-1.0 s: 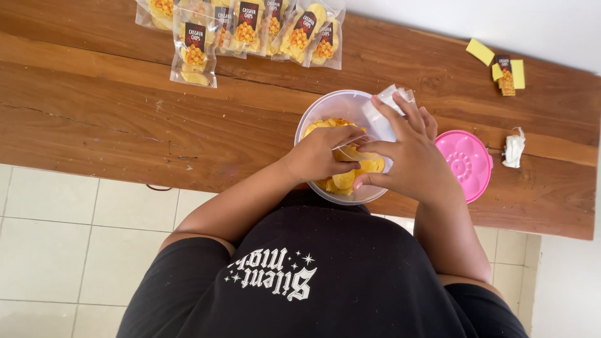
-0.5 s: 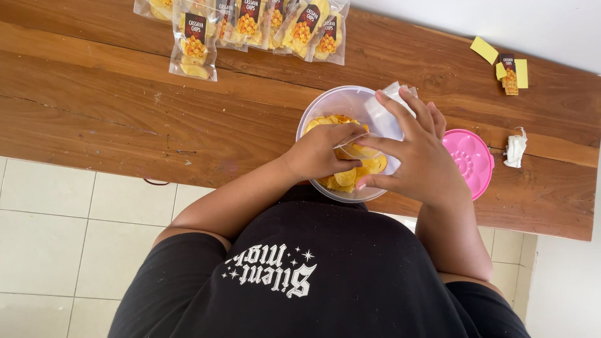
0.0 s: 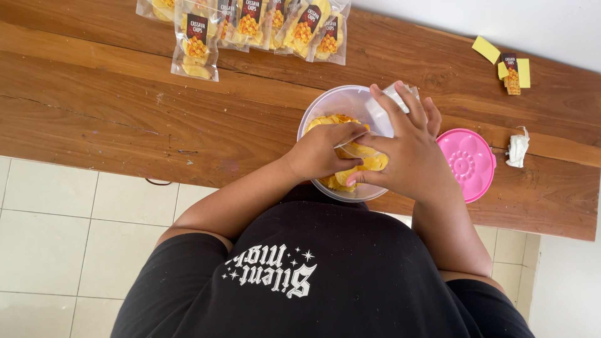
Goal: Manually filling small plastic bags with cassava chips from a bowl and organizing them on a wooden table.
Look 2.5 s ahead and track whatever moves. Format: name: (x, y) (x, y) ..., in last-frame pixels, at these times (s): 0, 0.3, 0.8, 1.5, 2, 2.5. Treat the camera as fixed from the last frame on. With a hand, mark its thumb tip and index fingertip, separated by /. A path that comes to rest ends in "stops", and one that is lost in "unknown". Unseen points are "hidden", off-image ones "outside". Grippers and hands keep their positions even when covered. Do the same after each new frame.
clear labeled bag of cassava chips: (358, 156) (355, 159) (357, 156) (352, 151) (353, 153) (347, 81)
left hand: (361, 164)/(366, 130) (358, 165)/(365, 136) (363, 163)/(367, 133) (362, 127)/(363, 121) (356, 125)/(359, 126) (335, 76)/(330, 46)
right hand: (346, 181)/(354, 144) (342, 189)/(350, 162) (355, 175)/(358, 148) (373, 136)/(376, 134) (374, 135)/(372, 139) (351, 122)/(354, 95)

